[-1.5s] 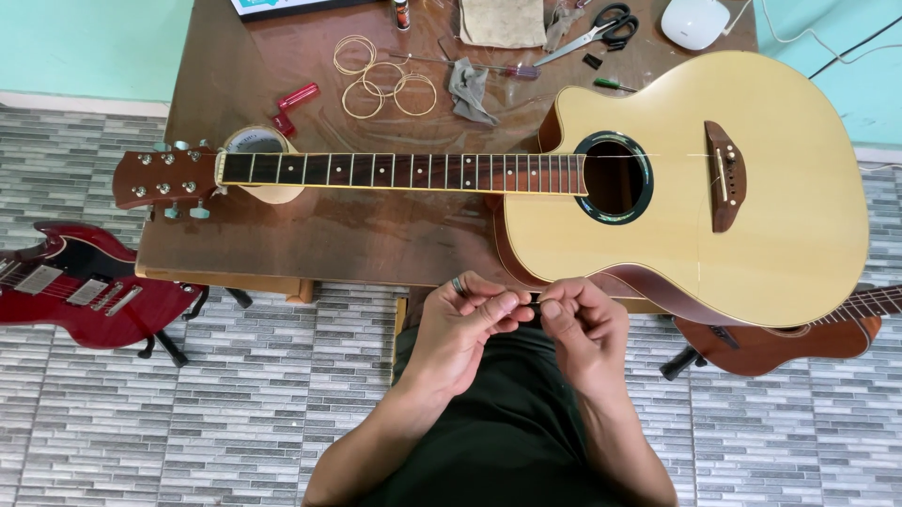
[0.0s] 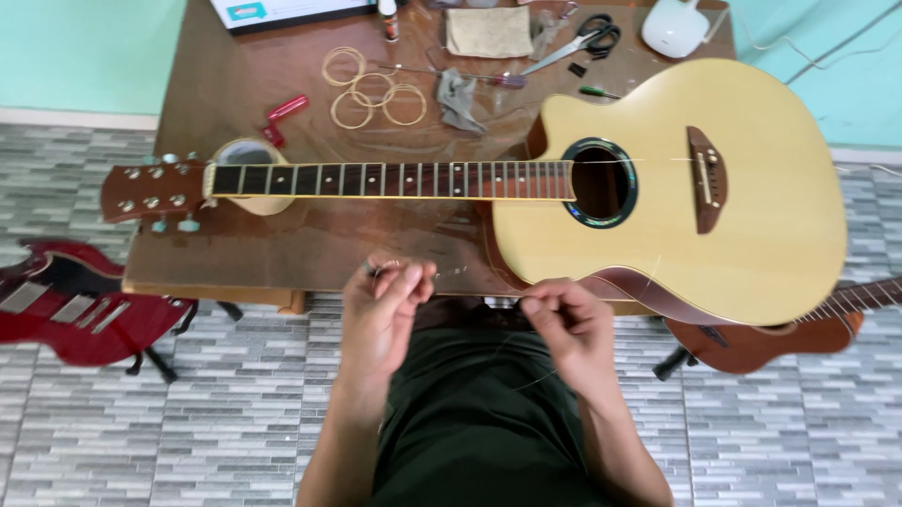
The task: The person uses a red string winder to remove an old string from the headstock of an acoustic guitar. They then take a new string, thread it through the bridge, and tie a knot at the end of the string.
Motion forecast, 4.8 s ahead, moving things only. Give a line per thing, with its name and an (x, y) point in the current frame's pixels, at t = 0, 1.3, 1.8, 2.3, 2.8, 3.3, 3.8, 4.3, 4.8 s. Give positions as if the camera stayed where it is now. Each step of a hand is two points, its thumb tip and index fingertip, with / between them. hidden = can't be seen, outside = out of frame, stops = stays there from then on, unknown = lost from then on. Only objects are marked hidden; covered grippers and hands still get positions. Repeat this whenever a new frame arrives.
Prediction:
thin metal guitar string: (486, 282) (430, 286) (456, 269) (483, 250) (513, 230) (518, 251) (512, 268) (507, 267) hidden
small green-handled screwdriver: (599, 93) (599, 93) (599, 93) (611, 41) (769, 127) (760, 131) (727, 117) (738, 152) (686, 63)
left hand: (417, 272)/(406, 267) (399, 281)/(419, 280) (403, 246)/(418, 250) (404, 241)/(411, 247) (483, 180)/(487, 164) (495, 178)/(491, 163) stops
right hand: (527, 302)/(525, 298) (515, 84)/(518, 79) outside (609, 51)/(613, 55) (765, 137)/(765, 125) (753, 142)/(753, 122) (731, 125)/(720, 116) (715, 167)/(726, 174) (668, 80)/(679, 94)

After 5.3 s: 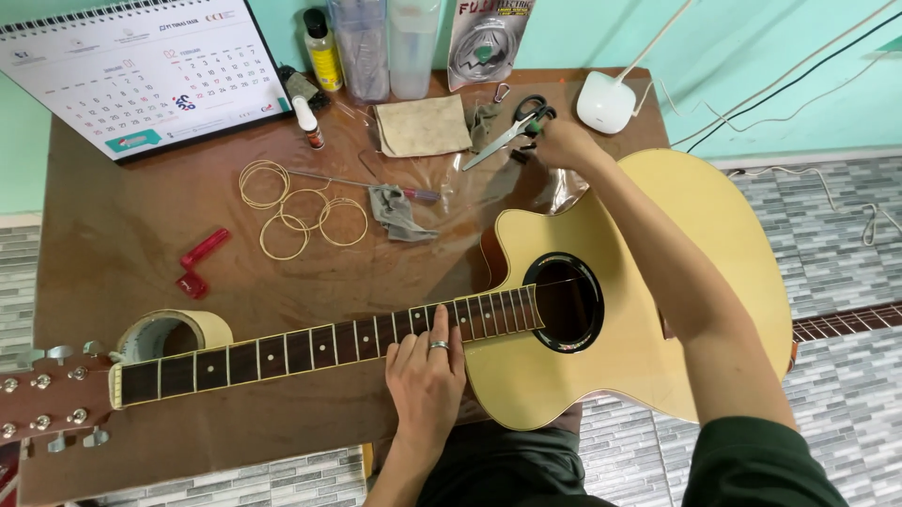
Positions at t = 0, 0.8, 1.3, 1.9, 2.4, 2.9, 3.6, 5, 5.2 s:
thin metal guitar string: hidden (501, 393) (538, 396) outside (498, 487) (495, 494) (493, 463) (513, 456) (512, 466)
small green-handled screwdriver: (536, 128) (510, 181) stops
left hand: (455, 327)/(442, 308) (452, 327)/(447, 338) (436, 391)/(448, 386) outside/(541, 490) (480, 485)/(478, 419) outside/(459, 430) (472, 467)/(481, 425) (482, 468)/(507, 469) (471, 467)/(480, 480)
right hand: (549, 145)/(551, 153) (669, 273)/(679, 274) (716, 343)/(717, 344) outside outside (505, 504)/(505, 506) (504, 477)/(500, 464) (529, 426)/(519, 420) (535, 430)/(527, 424)

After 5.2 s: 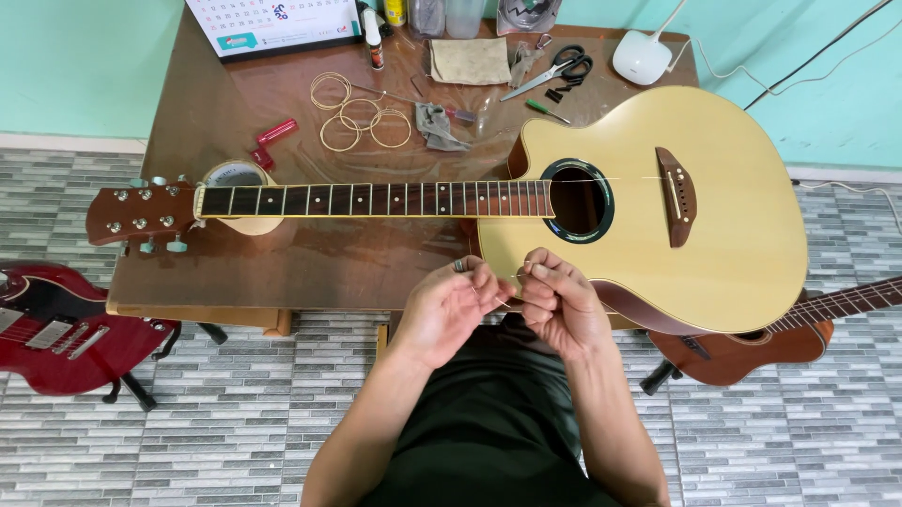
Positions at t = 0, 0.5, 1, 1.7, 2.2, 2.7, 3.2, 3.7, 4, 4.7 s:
thin metal guitar string: (512, 289) (515, 292) (512, 282) (512, 271) (521, 284) (522, 276) (517, 277) (516, 282) (534, 286) (524, 297)
left hand: (475, 272)/(482, 282) (495, 277)/(511, 294) (499, 270)/(511, 289) (501, 267)/(514, 270) (498, 269)/(505, 268) (504, 268)/(515, 266) (501, 277)/(511, 279) (503, 279)/(513, 275) (515, 291)/(522, 293) (493, 274)/(502, 278)
right hand: (537, 270)/(530, 267) (546, 271)/(540, 275) (530, 269)/(523, 265) (517, 294)/(517, 268) (533, 293)/(536, 292) (531, 290)/(534, 262) (522, 284)/(530, 282) (519, 297)/(529, 308) (555, 269)/(563, 284) (555, 296)/(560, 261)

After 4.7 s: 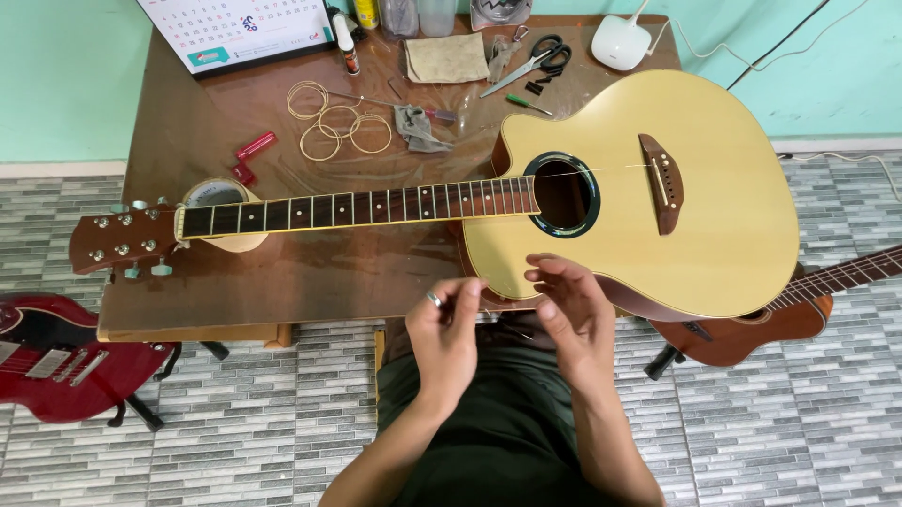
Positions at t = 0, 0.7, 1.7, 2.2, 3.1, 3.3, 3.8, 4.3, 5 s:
thin metal guitar string: (507, 301) (464, 292) (483, 280) (477, 277) (474, 278) (454, 265) (439, 261) (452, 257) (431, 260)
left hand: (474, 280)/(484, 283) (431, 253)/(443, 247) (404, 272)/(426, 271) (457, 267)/(476, 270) (448, 265)/(456, 289) (431, 255)/(445, 277) (398, 253)/(417, 273) (432, 263)/(455, 273) (396, 259)/(409, 267)
right hand: (538, 299)/(542, 263) (500, 327)/(483, 331) (547, 287)/(526, 278) (461, 314)/(457, 311) (502, 275)/(489, 272) (488, 294)/(466, 277) (588, 249)/(575, 245) (456, 300)/(445, 278) (551, 278)/(547, 295)

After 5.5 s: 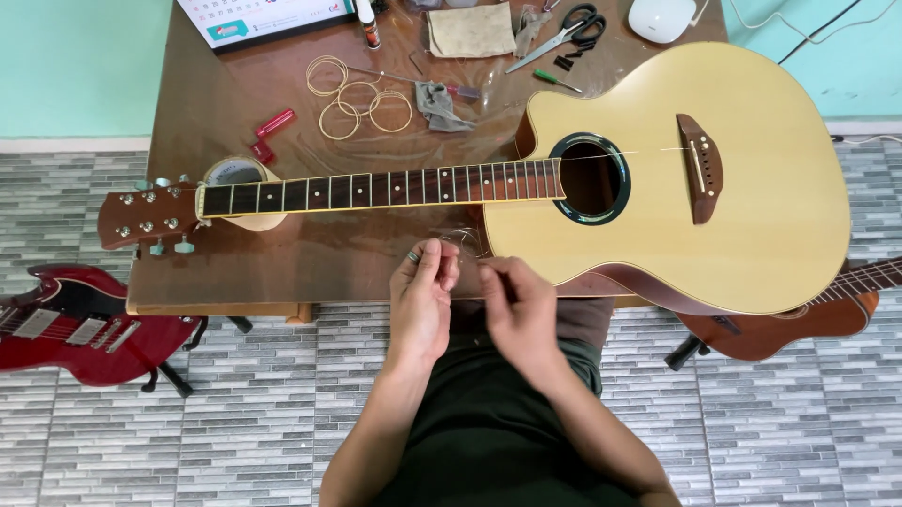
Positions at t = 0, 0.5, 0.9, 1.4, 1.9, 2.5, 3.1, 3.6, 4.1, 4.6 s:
thin metal guitar string: (462, 246) (492, 294) (479, 273) (486, 278) (471, 264) (482, 287) (510, 291) (506, 276) (500, 275) (508, 283)
left hand: (432, 240)/(455, 250) (463, 267)/(476, 274) (460, 253)/(476, 267) (464, 258)/(483, 266) (447, 251)/(466, 261) (465, 256)/(492, 276) (513, 312)/(511, 287) (478, 269)/(494, 274) (479, 270)/(499, 268) (492, 275)/(511, 291)
right hand: (487, 271)/(479, 265) (545, 304)/(535, 302) (477, 316)/(476, 290) (495, 319)/(493, 287) (474, 328)/(467, 303) (500, 302)/(501, 318) (522, 281)/(531, 301) (541, 257)/(536, 262) (518, 320)/(507, 319) (511, 293)/(508, 278)

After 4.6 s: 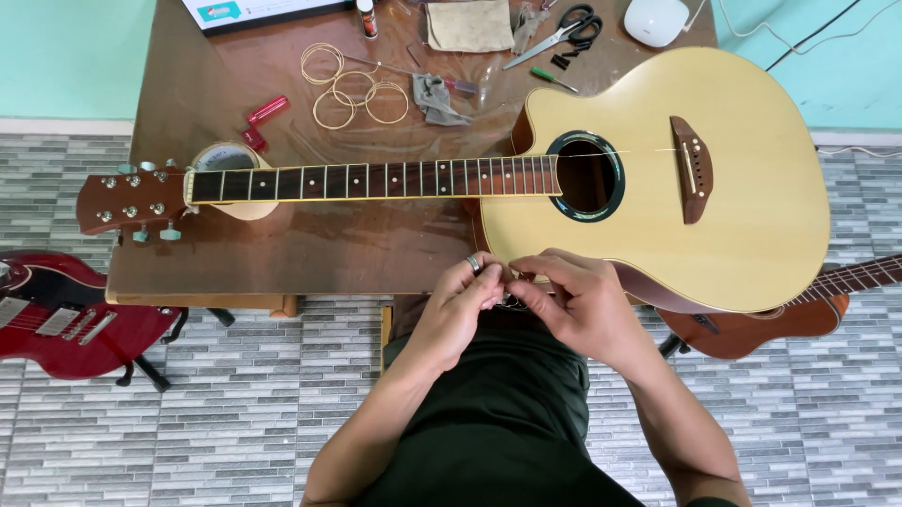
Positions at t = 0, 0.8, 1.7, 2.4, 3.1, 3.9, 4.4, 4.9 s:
left hand: (494, 267)/(512, 283) (487, 269)/(492, 284) (494, 258)/(505, 274) (489, 255)/(504, 273) (471, 250)/(483, 267) (493, 258)/(507, 277) (488, 257)/(505, 277) (497, 259)/(510, 279)
right hand: (514, 284)/(511, 269) (533, 272)/(533, 300) (513, 290)/(503, 295) (552, 270)/(536, 234) (587, 328)/(586, 322) (539, 311)/(515, 317) (559, 303)/(573, 251) (543, 283)/(542, 273)

